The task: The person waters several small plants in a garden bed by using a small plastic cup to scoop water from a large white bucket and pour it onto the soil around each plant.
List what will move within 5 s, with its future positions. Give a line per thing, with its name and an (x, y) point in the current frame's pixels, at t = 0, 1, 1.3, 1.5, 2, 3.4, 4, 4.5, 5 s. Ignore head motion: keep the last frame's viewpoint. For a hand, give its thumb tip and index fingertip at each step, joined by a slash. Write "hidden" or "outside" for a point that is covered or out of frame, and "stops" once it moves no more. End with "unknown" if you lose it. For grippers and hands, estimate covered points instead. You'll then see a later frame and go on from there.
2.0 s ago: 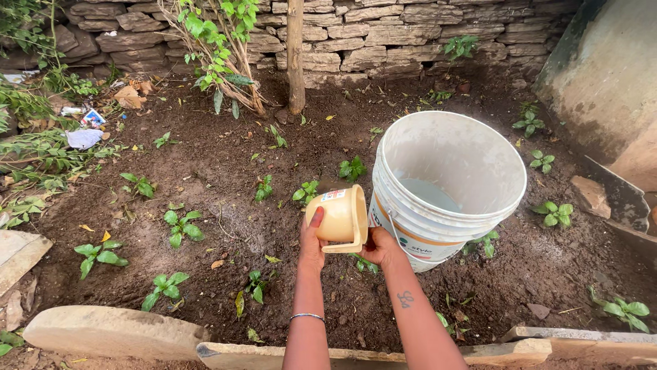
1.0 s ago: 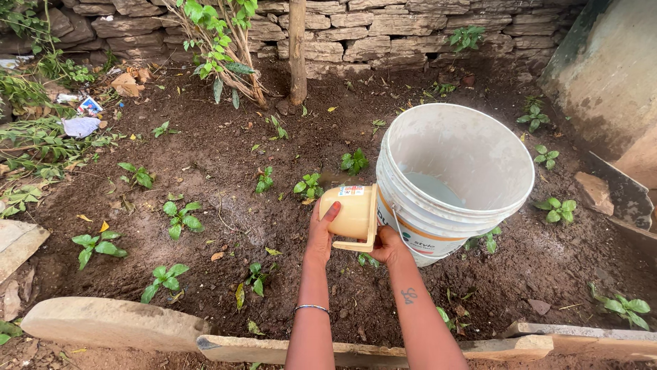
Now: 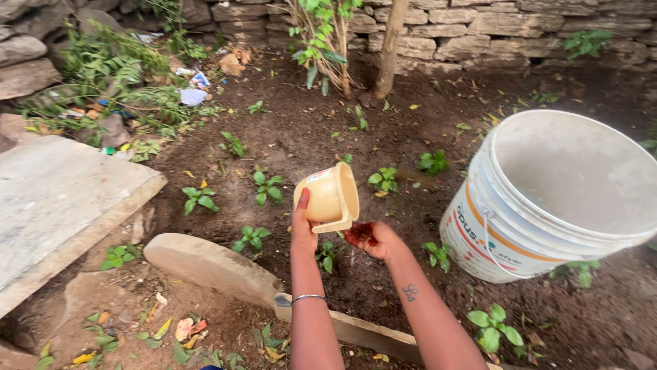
small beige plastic cup with handle: (328, 196) (336, 205) (323, 193) (301, 188) (264, 191) (234, 182) (230, 176) (230, 172) (267, 157)
left hand: (305, 191)/(312, 187) (322, 192)/(318, 186) (300, 191)/(310, 191) (274, 196)/(289, 191) (245, 207)/(259, 201) (221, 182)/(221, 200) (224, 173)/(205, 195) (226, 168)/(206, 192) (256, 158)/(257, 184)
right hand: (364, 225)/(352, 227) (370, 221)/(362, 222) (365, 221)/(351, 220) (362, 222)/(350, 224) (387, 185)/(376, 189) (479, 157)/(488, 167) (478, 159)/(491, 164) (479, 160)/(493, 165) (482, 147)/(496, 156)

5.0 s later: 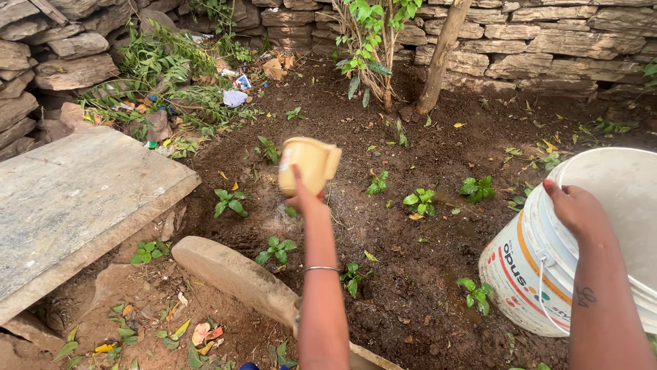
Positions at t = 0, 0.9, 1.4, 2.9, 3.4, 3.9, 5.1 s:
small beige plastic cup with handle: (306, 166) (550, 167) (608, 238) hidden (566, 275) hidden (617, 204)
large white plastic bucket: (573, 245) (573, 245) (598, 241) (607, 253) (622, 256) (631, 254) (630, 248)
left hand: (295, 167)/(293, 193) (521, 196)/(505, 183) (610, 332)/(618, 273) (603, 324)/(595, 320) (605, 320)/(607, 314) (607, 318)/(606, 317) (635, 296)/(619, 275)
right hand: (548, 181)/(563, 193) (587, 171)/(580, 163) (589, 222)/(602, 219) (534, 276)/(536, 275) (539, 256)/(539, 252) (541, 264)/(540, 263) (640, 206)/(634, 190)

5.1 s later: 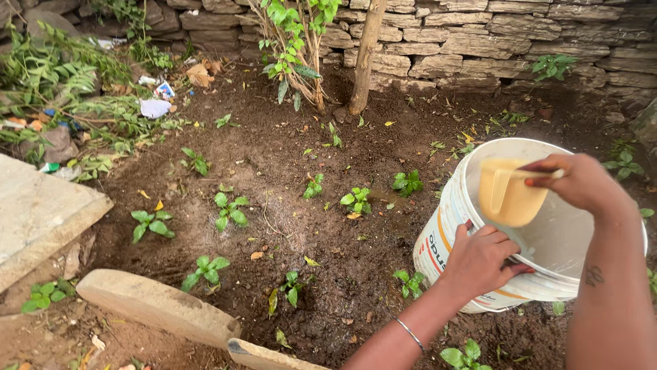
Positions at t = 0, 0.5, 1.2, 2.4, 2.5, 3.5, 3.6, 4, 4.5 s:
small beige plastic cup with handle: (511, 191) (414, 157) (318, 172) (292, 157) (291, 155) (301, 162) (300, 163) (287, 166) (298, 170)
left hand: (528, 272)/(516, 255) (380, 197)/(396, 178) (292, 187)/(311, 183) (272, 158)/(277, 169) (272, 156)/(276, 169) (283, 162)/(288, 174) (282, 162)/(288, 174) (259, 168)/(285, 173) (263, 178)/(294, 177)
right hand: (527, 192)/(522, 178) (449, 155)/(453, 136) (453, 167)/(496, 161) (451, 179)/(476, 170) (450, 181)/(477, 170) (455, 179)/(480, 166) (455, 178)/(480, 166) (454, 179)/(481, 168) (457, 177)/(482, 163)

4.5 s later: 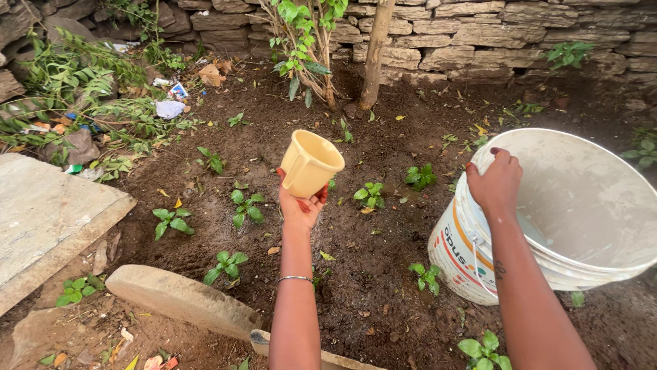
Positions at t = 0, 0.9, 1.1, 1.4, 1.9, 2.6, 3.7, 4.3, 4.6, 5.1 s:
small beige plastic cup with handle: (310, 164) (393, 187) (401, 203) (413, 220) (416, 227) (425, 234) (338, 215) (309, 218) (324, 220) (383, 222)
left hand: (276, 172)/(305, 172) (359, 186)/(381, 193) (372, 198)/(386, 205) (388, 210)/(399, 219) (395, 213)/(401, 219) (408, 218)/(409, 224) (310, 207)/(327, 212) (278, 214)/(298, 216) (295, 214)/(311, 217) (359, 209)/(371, 214)
right hand: (471, 167)/(497, 152) (426, 221)/(414, 211) (427, 229)/(417, 225) (430, 235)/(419, 234) (436, 244)/(425, 242) (436, 251)/(427, 248) (384, 230)/(375, 229) (344, 241)/(333, 244) (363, 231)/(350, 230) (417, 230)/(405, 224)

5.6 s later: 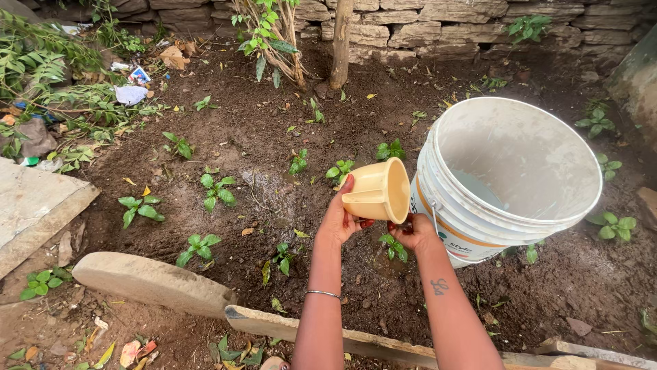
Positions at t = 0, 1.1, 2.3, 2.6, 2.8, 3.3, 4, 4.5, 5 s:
small beige plastic cup with handle: (378, 191) (337, 174) (145, 167) (143, 157) (158, 147) (180, 156) (178, 138) (335, 136) (322, 123)
left hand: (348, 178)/(364, 187) (305, 161)/(328, 172) (88, 171)/(135, 170) (85, 161)/(132, 160) (103, 146)/(146, 149) (129, 141)/(166, 150) (127, 142)/(170, 141) (296, 127)/(326, 131) (330, 94)/(350, 97)
right hand: (407, 214)/(398, 209) (381, 179)/(371, 173) (211, 199)/(199, 206) (216, 172)/(203, 176) (227, 162)/(214, 164) (242, 169)/(236, 167) (236, 181)/(225, 186) (379, 171)/(367, 174) (392, 149)/(380, 154)

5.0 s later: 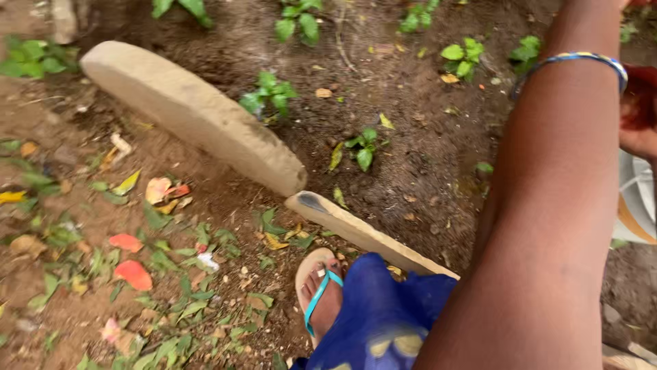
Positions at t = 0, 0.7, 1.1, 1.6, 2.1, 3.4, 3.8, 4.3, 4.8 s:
small beige plastic cup with handle: (485, 27) outside outside outside outside outside outside outside outside
right hand: (571, 102)/(546, 103) (526, 57)/(507, 54) (545, 21)/(519, 16) (554, 3)/outside (538, 9)/(523, 6) outside outside (616, 71)/(629, 56) (607, 77)/(598, 71)

